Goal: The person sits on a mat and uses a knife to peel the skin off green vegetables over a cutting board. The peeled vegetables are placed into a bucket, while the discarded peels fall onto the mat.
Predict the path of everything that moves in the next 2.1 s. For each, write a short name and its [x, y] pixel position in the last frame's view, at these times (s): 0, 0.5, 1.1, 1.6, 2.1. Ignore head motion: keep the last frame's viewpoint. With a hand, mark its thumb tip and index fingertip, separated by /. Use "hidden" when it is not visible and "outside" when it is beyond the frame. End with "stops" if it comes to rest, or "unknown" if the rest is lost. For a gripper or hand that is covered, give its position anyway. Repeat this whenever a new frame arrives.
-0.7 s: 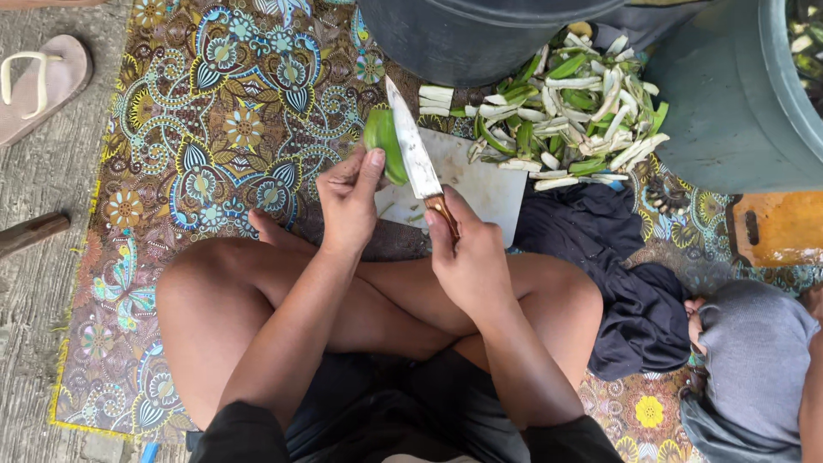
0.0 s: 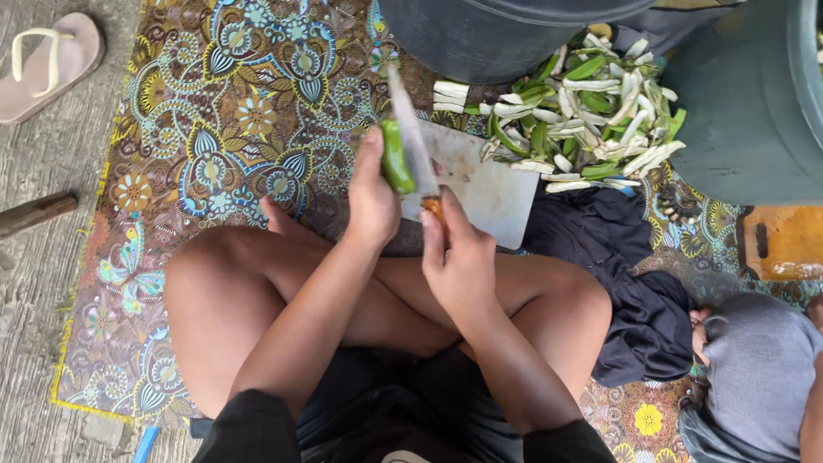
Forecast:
green unripe banana: [396, 157] [389, 167] [393, 158] [397, 177] [376, 162]
kitchen knife with wooden handle: [419, 161] [418, 171] [426, 170] [419, 172] [405, 189]
left hand: [371, 132]/[420, 136] [369, 127]/[393, 121] [349, 122]/[377, 147] [358, 140]/[391, 168] [347, 121]/[387, 138]
right hand: [430, 215]/[436, 186] [434, 227]/[438, 197] [432, 229]/[442, 201] [431, 233]/[441, 202] [419, 251]/[430, 222]

